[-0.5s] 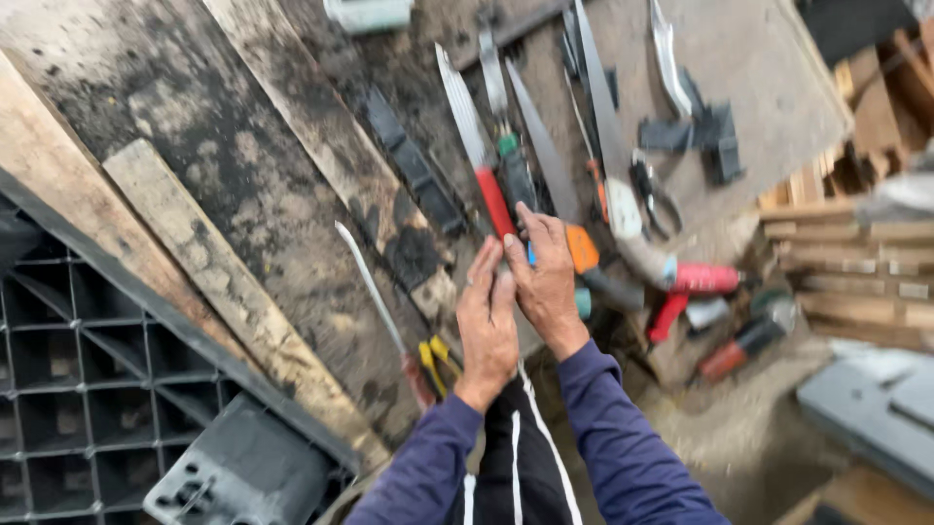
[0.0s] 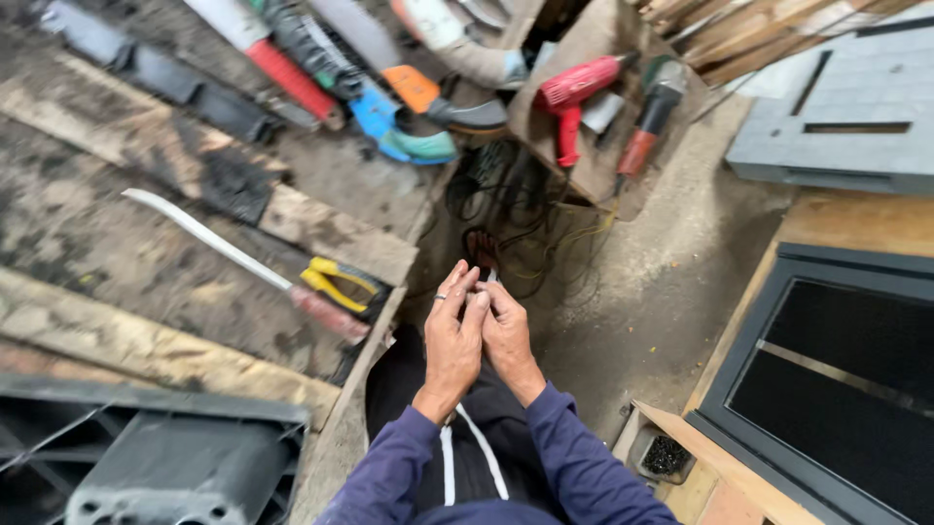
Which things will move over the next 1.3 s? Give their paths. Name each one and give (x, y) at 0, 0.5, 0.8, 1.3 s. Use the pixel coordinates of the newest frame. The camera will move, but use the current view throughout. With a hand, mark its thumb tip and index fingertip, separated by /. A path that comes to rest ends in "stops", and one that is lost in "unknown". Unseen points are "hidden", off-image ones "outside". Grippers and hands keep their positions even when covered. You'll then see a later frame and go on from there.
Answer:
black and orange angle grinder: (652, 120) (652, 120) (594, 113) (585, 183)
left hand: (484, 292)/(478, 266) (519, 284)/(510, 268) (541, 285)/(533, 274) (546, 300)/(530, 291)
right hand: (475, 296)/(468, 283) (603, 233)/(601, 226) (541, 200)/(557, 206) (543, 291)/(556, 294)

